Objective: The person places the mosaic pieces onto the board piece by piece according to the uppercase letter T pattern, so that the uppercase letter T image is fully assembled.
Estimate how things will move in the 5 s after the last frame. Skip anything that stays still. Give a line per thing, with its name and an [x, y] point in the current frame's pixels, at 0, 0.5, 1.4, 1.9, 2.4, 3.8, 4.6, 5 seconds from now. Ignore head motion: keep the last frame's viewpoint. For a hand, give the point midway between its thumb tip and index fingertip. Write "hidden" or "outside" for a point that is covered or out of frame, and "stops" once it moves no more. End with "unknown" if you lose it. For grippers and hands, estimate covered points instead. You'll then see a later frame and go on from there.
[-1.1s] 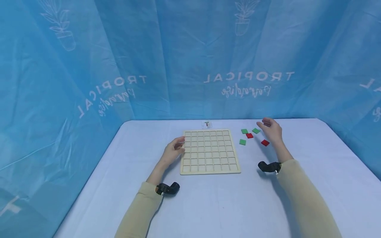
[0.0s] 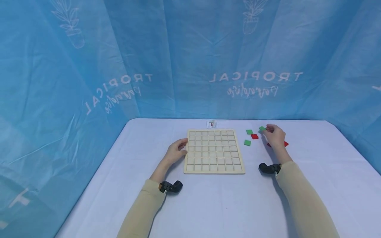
green square tile: [262, 129] [244, 120] [211, 128] [206, 131] [204, 136] stops
right hand: [260, 127] [242, 119] [209, 126] [204, 130] [202, 134] [229, 117] [248, 127] [247, 130]

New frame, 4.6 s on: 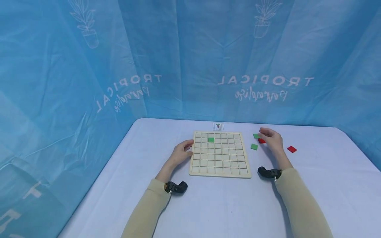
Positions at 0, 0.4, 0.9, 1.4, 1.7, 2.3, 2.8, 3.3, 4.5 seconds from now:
green square tile: [257, 136] [256, 136] [255, 136] [253, 131] [246, 126] [223, 130] [218, 135] [218, 139] [218, 140]
right hand: [255, 131] [254, 133] [253, 134] [251, 130] [243, 125] [221, 128] [215, 133] [215, 137] [243, 126]

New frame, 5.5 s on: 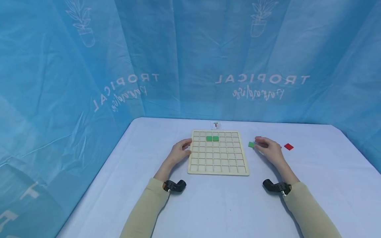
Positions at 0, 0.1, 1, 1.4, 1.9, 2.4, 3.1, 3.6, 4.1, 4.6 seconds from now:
green square tile: [251, 145] [252, 145] [245, 132] [235, 124] [225, 126] [221, 134] [222, 138] stops
right hand: [250, 142] [249, 142] [243, 130] [233, 123] [222, 125] [219, 133] [219, 136] [220, 132] [241, 122] [267, 124]

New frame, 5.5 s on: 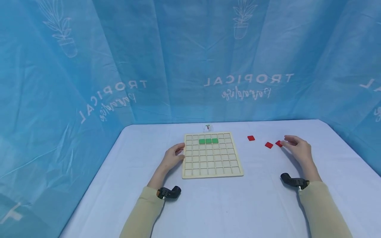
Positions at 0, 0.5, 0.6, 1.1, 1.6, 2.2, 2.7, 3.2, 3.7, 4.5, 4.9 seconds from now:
red square tile: [279, 143] [280, 142] [280, 138] [258, 126] [222, 131] [212, 137] [209, 142] [208, 146] stops
right hand: [279, 139] [278, 140] [278, 137] [255, 124] [220, 130] [209, 136] [206, 141] [205, 144] [205, 144] [248, 125] [267, 134]

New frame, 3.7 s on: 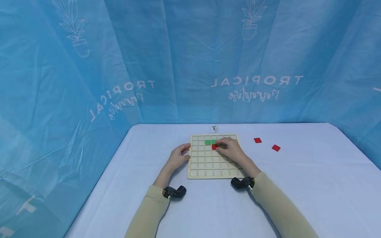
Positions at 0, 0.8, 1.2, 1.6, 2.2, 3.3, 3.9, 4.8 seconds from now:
red square tile: [276, 147] [276, 147] [276, 147] [275, 148] [271, 138] [215, 138] [215, 149] [215, 152]
right hand: [211, 145] [255, 127] [275, 136] [272, 145] [267, 137] [211, 137] [211, 147] [210, 151]

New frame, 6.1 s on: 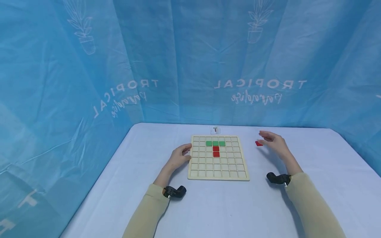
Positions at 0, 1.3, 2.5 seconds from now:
red square tile: [259, 143] [258, 135] [221, 145]
right hand: [254, 136] [253, 133] [217, 143]

